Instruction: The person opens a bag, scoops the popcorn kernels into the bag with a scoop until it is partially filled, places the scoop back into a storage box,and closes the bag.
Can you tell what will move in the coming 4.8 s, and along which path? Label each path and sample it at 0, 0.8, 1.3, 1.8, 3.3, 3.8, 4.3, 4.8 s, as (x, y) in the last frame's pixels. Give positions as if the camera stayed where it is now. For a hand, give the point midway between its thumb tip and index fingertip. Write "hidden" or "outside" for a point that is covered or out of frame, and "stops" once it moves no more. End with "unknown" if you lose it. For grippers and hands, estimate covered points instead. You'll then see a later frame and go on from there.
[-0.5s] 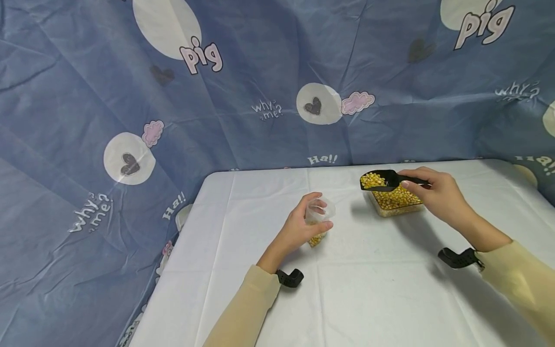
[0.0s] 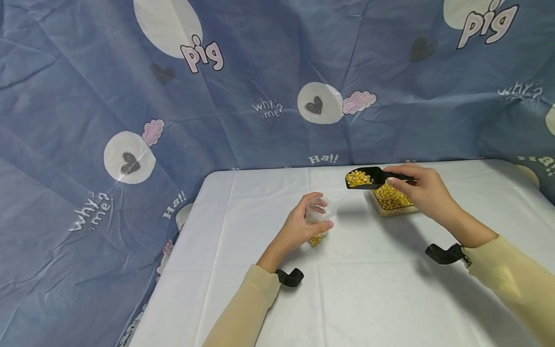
black plastic scoop: (373, 177) (353, 188) (347, 195) (341, 200) (334, 199) (331, 199) (331, 199) (335, 195)
right hand: (379, 176) (359, 185) (352, 193) (346, 196) (338, 195) (336, 195) (334, 195) (341, 192)

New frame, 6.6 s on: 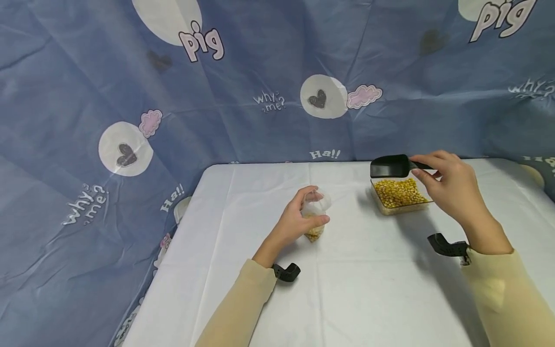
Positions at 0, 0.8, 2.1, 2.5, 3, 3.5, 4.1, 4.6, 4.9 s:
black plastic scoop: (398, 166) (421, 174) (419, 186) (429, 182) (424, 188) (421, 190) (419, 190) (419, 189) (420, 185)
right hand: (405, 165) (429, 173) (424, 184) (437, 182) (429, 186) (423, 187) (418, 188) (421, 186) (424, 183)

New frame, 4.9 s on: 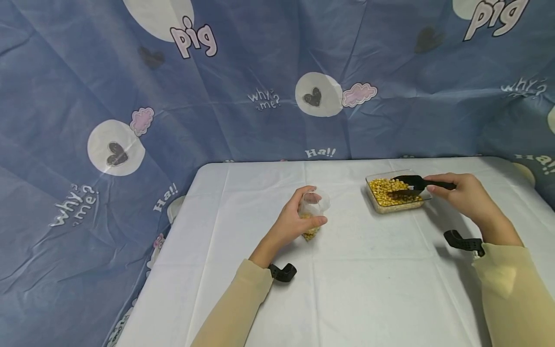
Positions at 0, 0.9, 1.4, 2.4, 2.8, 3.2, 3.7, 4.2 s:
black plastic scoop: (415, 183) (415, 173) (410, 168) (385, 175) (374, 180) (363, 186) (351, 194) (342, 200)
right hand: (419, 182) (422, 172) (419, 167) (392, 172) (381, 177) (369, 183) (357, 191) (348, 197)

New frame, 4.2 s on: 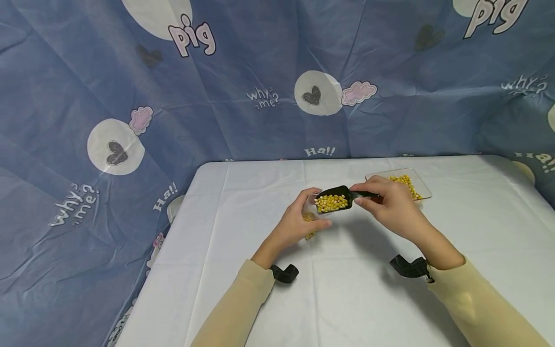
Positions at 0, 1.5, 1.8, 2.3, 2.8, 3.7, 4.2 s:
black plastic scoop: (341, 199) (339, 199) (348, 192) (374, 175) (391, 167) (404, 171) (397, 181)
right hand: (347, 196) (346, 197) (358, 189) (384, 175) (399, 167) (410, 170) (401, 180)

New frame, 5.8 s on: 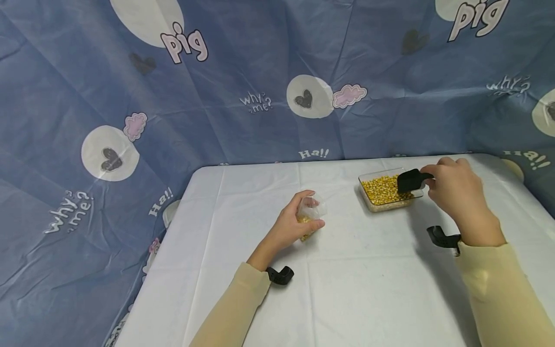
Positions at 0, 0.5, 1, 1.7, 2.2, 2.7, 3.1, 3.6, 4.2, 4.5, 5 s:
black plastic scoop: (414, 179) (413, 182) (409, 185) (405, 186) (403, 186) (404, 186) (405, 186) (406, 181) (406, 175) (403, 174) (395, 173)
right hand: (419, 180) (417, 181) (412, 183) (405, 185) (401, 185) (402, 184) (405, 184) (408, 180) (410, 174) (407, 172) (401, 171)

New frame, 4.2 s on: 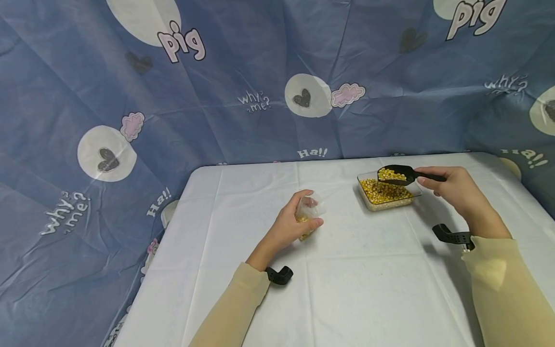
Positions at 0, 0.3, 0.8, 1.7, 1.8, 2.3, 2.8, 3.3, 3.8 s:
black plastic scoop: (404, 174) (401, 173) (394, 172) (369, 178) (367, 179) (353, 188) (341, 196) (332, 201) (330, 198)
right hand: (408, 173) (406, 172) (399, 170) (374, 176) (372, 177) (358, 185) (346, 192) (337, 197) (336, 194)

